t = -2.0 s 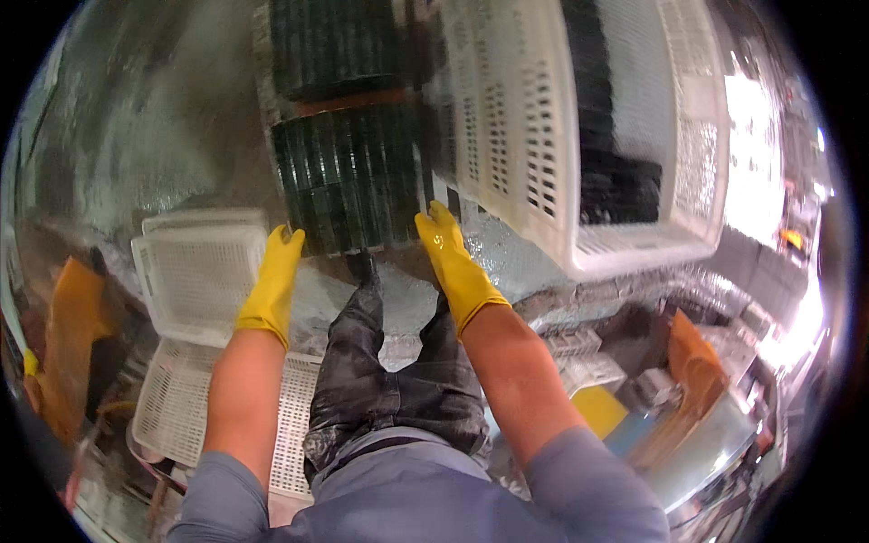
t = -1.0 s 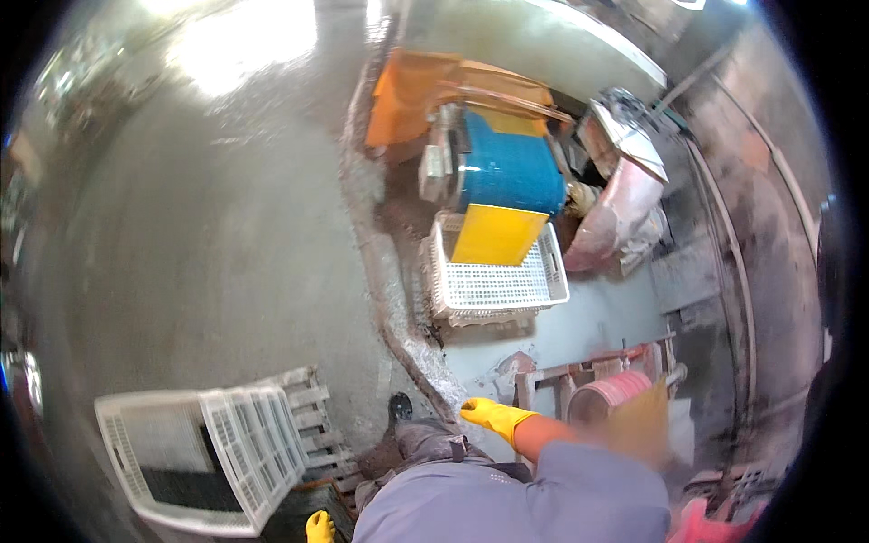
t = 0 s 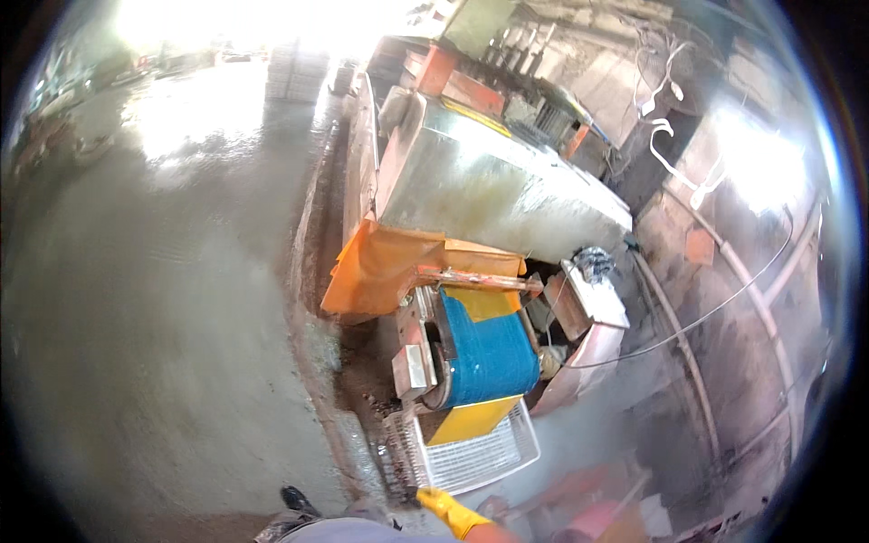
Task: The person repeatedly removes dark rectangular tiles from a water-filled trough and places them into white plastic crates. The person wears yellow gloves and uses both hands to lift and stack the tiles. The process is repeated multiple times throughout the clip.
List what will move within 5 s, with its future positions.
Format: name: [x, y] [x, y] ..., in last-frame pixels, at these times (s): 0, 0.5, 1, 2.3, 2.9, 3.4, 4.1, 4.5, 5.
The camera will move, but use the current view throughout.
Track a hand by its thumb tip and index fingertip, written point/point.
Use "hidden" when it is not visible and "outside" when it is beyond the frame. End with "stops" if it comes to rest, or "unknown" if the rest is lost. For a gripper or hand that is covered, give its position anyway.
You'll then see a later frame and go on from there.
left hand: [247, 542]/[236, 542] [174, 370]/[169, 365] [179, 375]/[179, 387] [225, 186]/[218, 195] [378, 130]/[385, 127] [381, 142]/[386, 143] [389, 141]/[389, 141] [386, 136]/[388, 136] [378, 138]/[380, 138]
right hand: [414, 496]/[412, 496] [365, 442]/[372, 444] [330, 238]/[342, 229] [369, 154]/[379, 163] [369, 157]/[382, 164] [369, 156]/[386, 165] [384, 153]/[395, 158] [434, 233]/[448, 246] [435, 254]/[450, 266]

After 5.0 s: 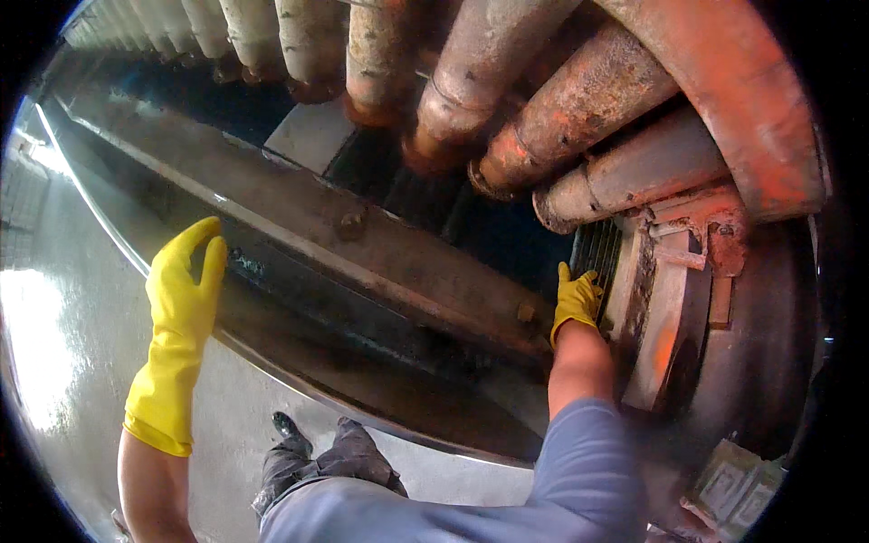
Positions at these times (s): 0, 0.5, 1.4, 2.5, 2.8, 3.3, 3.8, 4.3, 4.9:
dark green mesh-backed tile sheet: [595, 261] [595, 259] [512, 323] outside outside outside outside outside [527, 537]
left hand: [217, 246]/[209, 224] [227, 262]/[216, 237] [220, 310]/[208, 288] [243, 300]/[227, 297] [242, 292]/[227, 267] [203, 232]/[193, 200] [345, 452]/[338, 439] [490, 427]/[486, 416] [588, 439]/[586, 436]
right hand: [561, 263]/[598, 270] [573, 284]/[582, 281] [544, 298]/[559, 285] outside outside outside outside outside [507, 542]/[500, 542]

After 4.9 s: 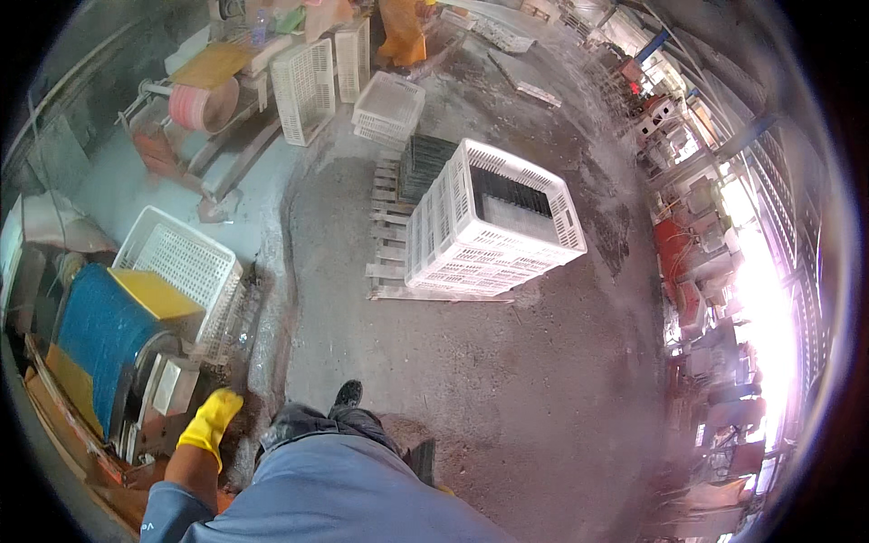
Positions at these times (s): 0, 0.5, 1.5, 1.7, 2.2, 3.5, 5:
dark green mesh-backed tile sheet: [421, 463] [421, 324] [405, 208] [428, 163] [434, 121] [436, 171] [435, 171]
left hand: [237, 407]/[238, 403] [228, 347]/[230, 350] [258, 146]/[253, 152] [302, 121]/[298, 125] [412, 123]/[406, 132] [448, 150]/[445, 153] [435, 148]/[433, 155]
right hand: [421, 488]/[427, 486] [433, 356]/[435, 353] [406, 214]/[410, 222] [426, 167]/[430, 176] [445, 103]/[444, 109] [435, 202]/[437, 211] [446, 196]/[436, 209]

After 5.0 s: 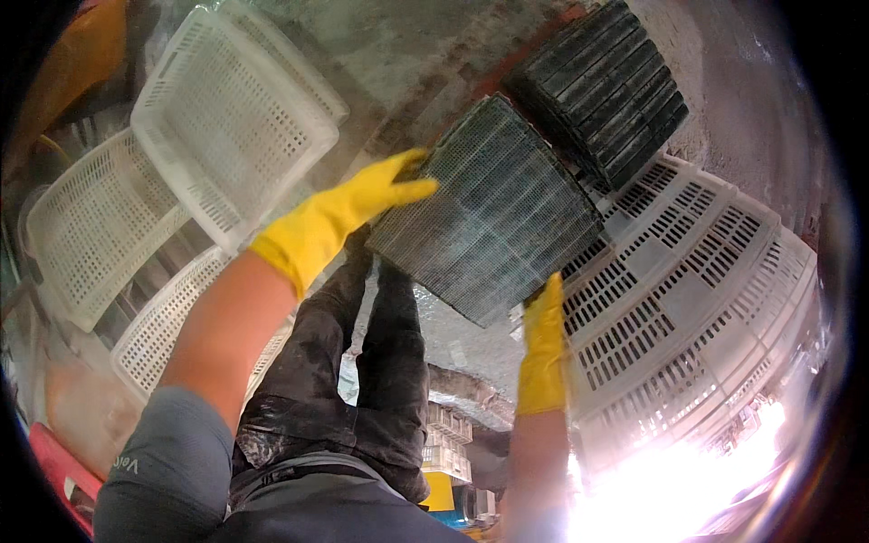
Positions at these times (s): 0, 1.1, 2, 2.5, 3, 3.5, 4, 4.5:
left hand: [432, 189]/[426, 153] [549, 158]/[570, 105] [543, 182]/[551, 126] [468, 254]/[520, 226] [433, 253]/[487, 230] [337, 306]/[370, 255] [448, 411]/[458, 373] [515, 461]/[521, 441]
right hand: [560, 271]/[546, 260] [397, 312]/[406, 289] [445, 247]/[447, 242] [462, 360]/[453, 344] [377, 415]/[368, 400] [291, 423]/[284, 408] [327, 441]/[319, 423] [423, 500]/[418, 491]

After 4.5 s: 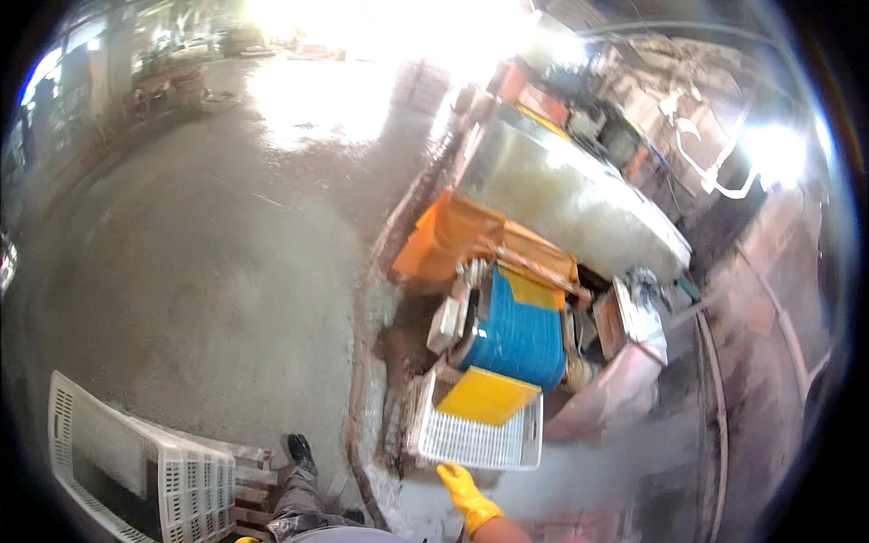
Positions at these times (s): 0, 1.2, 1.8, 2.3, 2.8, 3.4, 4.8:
left hand: [259, 525]/[252, 523] [249, 243]/[239, 253] [278, 152]/[268, 156] [345, 149]/[339, 152] [375, 151]/[372, 151] [486, 150]/[488, 150] [485, 147]/[485, 146]
right hand: [437, 469]/[444, 463] [404, 239]/[414, 239] [460, 175]/[484, 176] [468, 167]/[480, 177] [467, 160]/[470, 170] [482, 165]/[487, 169] [487, 199]/[477, 204]

